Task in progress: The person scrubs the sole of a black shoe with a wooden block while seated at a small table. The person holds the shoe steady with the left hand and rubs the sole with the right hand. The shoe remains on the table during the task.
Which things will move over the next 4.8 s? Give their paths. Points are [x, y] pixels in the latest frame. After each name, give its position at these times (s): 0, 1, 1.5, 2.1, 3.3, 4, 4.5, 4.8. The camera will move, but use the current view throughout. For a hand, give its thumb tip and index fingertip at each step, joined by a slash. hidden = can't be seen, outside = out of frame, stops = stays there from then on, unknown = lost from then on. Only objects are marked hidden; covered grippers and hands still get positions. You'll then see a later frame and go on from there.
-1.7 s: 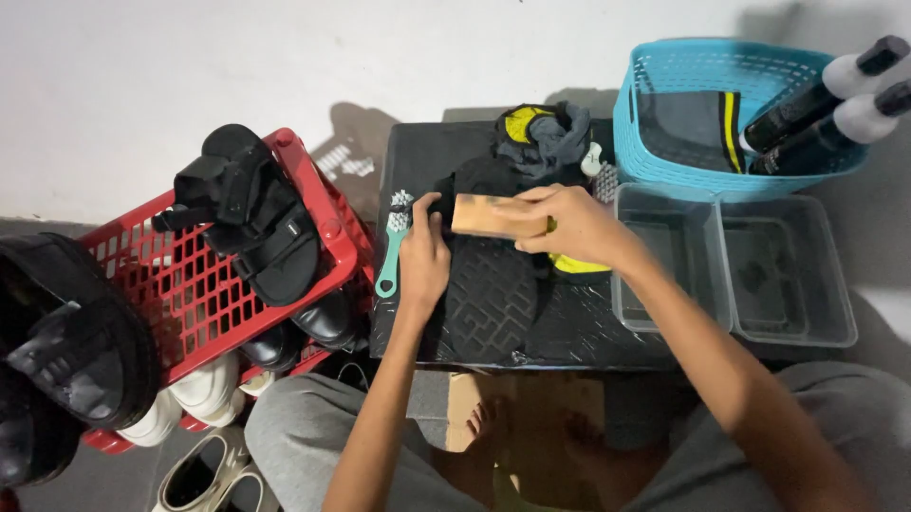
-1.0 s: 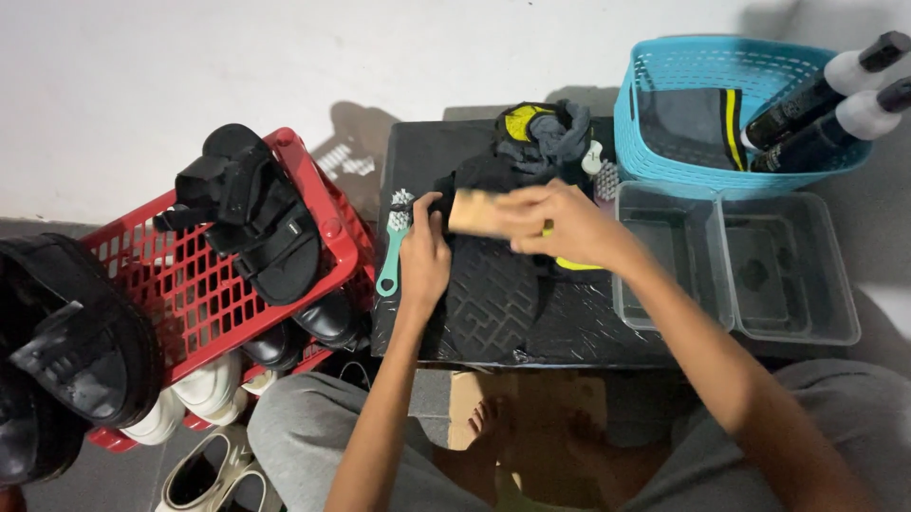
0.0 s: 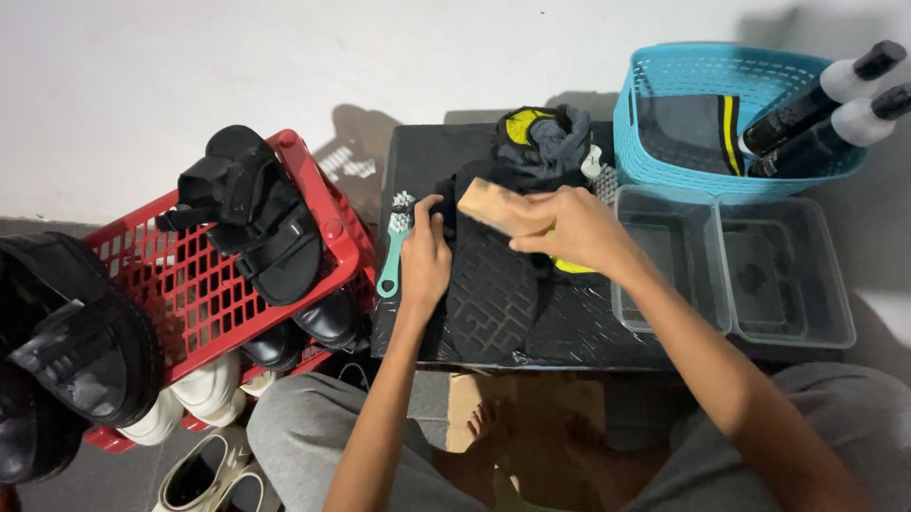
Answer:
wooden block brush: [505, 210] [507, 194] [500, 211] [529, 194] [553, 218] [548, 195] [532, 215] [518, 204]
right hand: [505, 242]/[504, 214] [502, 224]/[515, 200] [493, 242]/[501, 219] [543, 221]/[526, 172] [575, 239]/[549, 209] [565, 227]/[548, 202] [549, 238]/[530, 212] [527, 235]/[518, 203]

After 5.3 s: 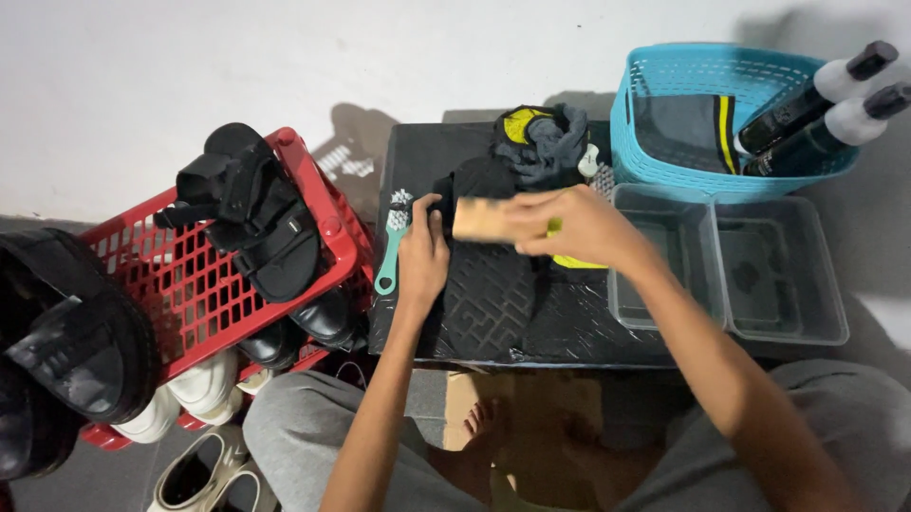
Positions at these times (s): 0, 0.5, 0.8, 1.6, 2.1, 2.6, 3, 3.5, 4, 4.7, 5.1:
wooden block brush: [501, 220] [498, 206] [484, 206] [494, 236] [491, 220] [489, 224] [484, 221] [478, 233] [488, 205] [485, 219] [484, 217]
right hand: [515, 255]/[501, 222] [503, 232]/[480, 200] [459, 227]/[457, 191] [464, 264]/[480, 234] [460, 245]/[485, 216] [461, 240]/[490, 226] [462, 245]/[486, 217] [451, 263]/[478, 238] [451, 213]/[490, 205] [454, 246]/[479, 221] [451, 238]/[476, 219]

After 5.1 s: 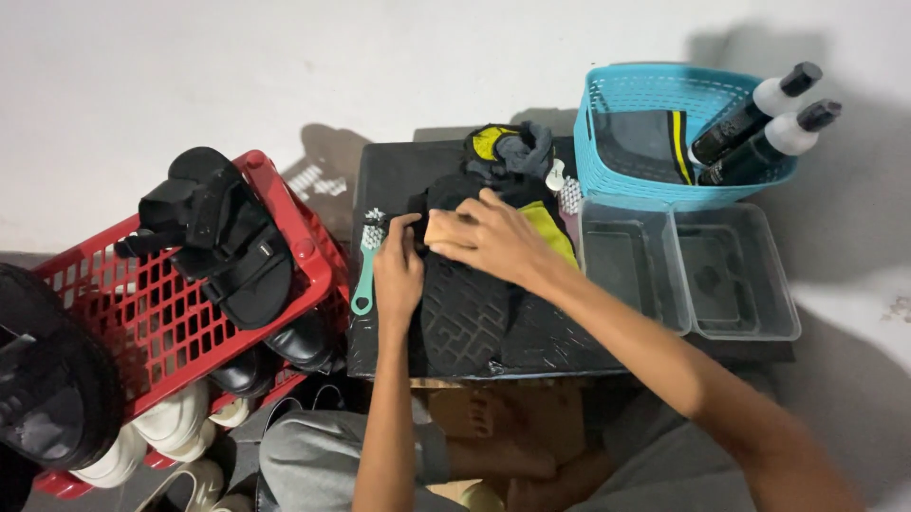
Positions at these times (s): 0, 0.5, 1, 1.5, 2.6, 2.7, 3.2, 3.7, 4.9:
wooden block brush: [464, 230] [461, 247] [468, 227] [458, 240] [474, 219] [468, 226] [490, 243] [485, 224] [517, 205]
right hand: [432, 252]/[456, 233] [431, 272]/[452, 249] [442, 246]/[464, 228] [435, 264]/[453, 236] [453, 243]/[465, 217] [447, 253]/[460, 224] [477, 273]/[465, 237] [462, 241]/[473, 211] [496, 193]/[518, 143]

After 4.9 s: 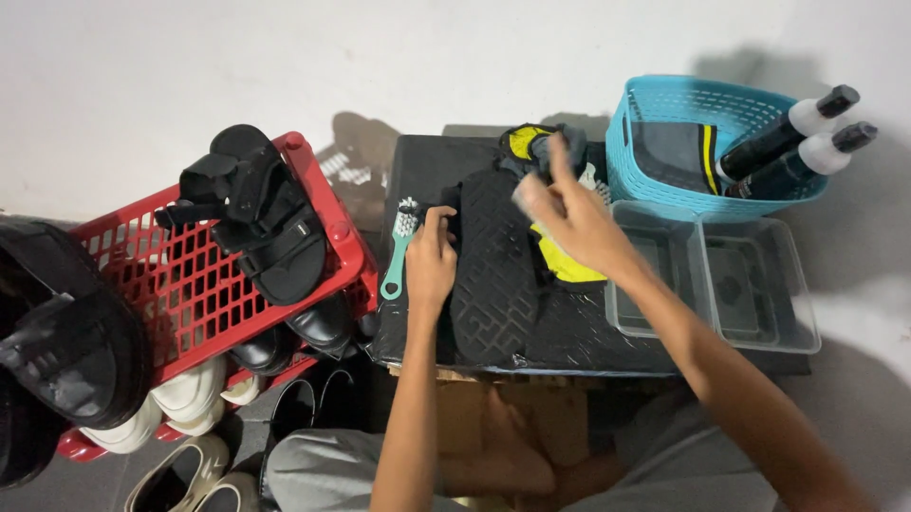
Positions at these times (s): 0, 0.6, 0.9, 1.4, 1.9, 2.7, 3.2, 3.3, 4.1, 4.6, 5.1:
wooden block brush: [547, 205] [532, 235] [532, 237] [534, 213] [530, 244] [530, 229] [525, 235] [529, 241] [516, 226] [521, 228] [535, 234]
right hand: [529, 191]/[552, 144] [507, 258]/[519, 213] [507, 257]/[508, 222] [514, 268]/[521, 219] [507, 275]/[512, 210] [504, 252]/[512, 233] [500, 261]/[496, 229] [503, 264]/[496, 232] [490, 243]/[520, 195] [493, 244]/[537, 220] [501, 251]/[542, 223]

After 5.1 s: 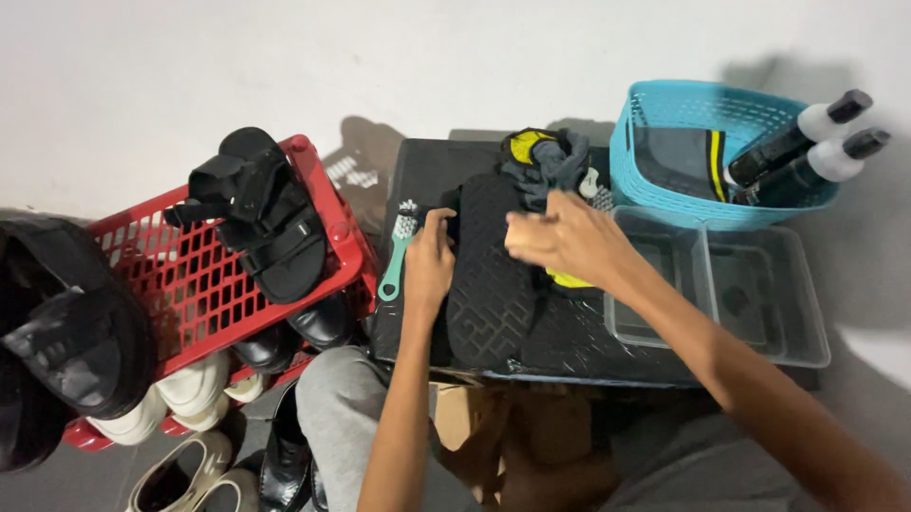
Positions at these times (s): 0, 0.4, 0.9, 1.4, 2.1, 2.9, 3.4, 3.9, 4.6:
wooden block brush: [538, 236] [541, 232] [540, 223] [513, 251] [488, 242] [489, 230] [501, 222] [497, 244] [502, 243]
right hand: [504, 253]/[546, 226] [518, 257]/[552, 226] [500, 240]/[547, 212] [490, 277]/[527, 243] [461, 269]/[497, 236] [466, 257]/[496, 221] [475, 243]/[510, 210] [468, 272]/[499, 245] [474, 264]/[490, 240]

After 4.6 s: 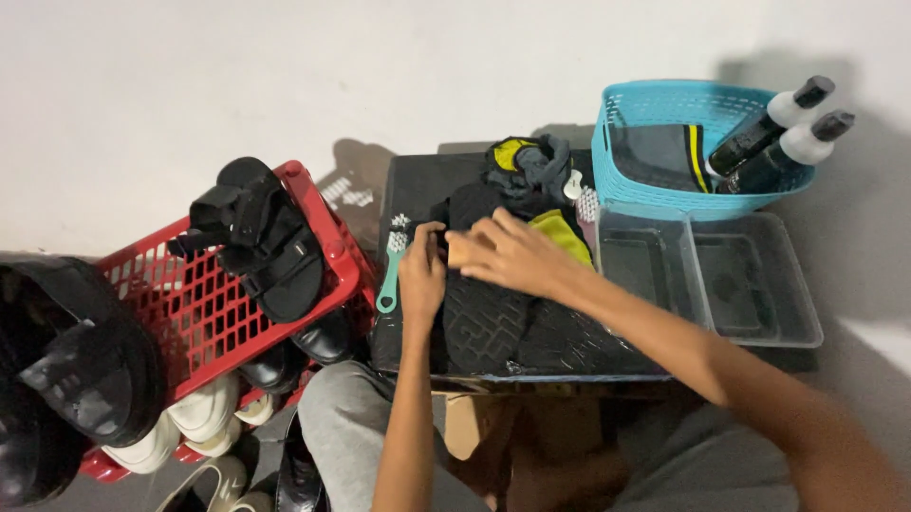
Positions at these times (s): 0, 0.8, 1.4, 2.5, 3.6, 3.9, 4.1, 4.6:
right hand: [459, 273]/[473, 248] [465, 260]/[487, 239] [460, 278]/[484, 254] [454, 275]/[478, 255] [464, 267]/[483, 250] [461, 286]/[479, 267] stops

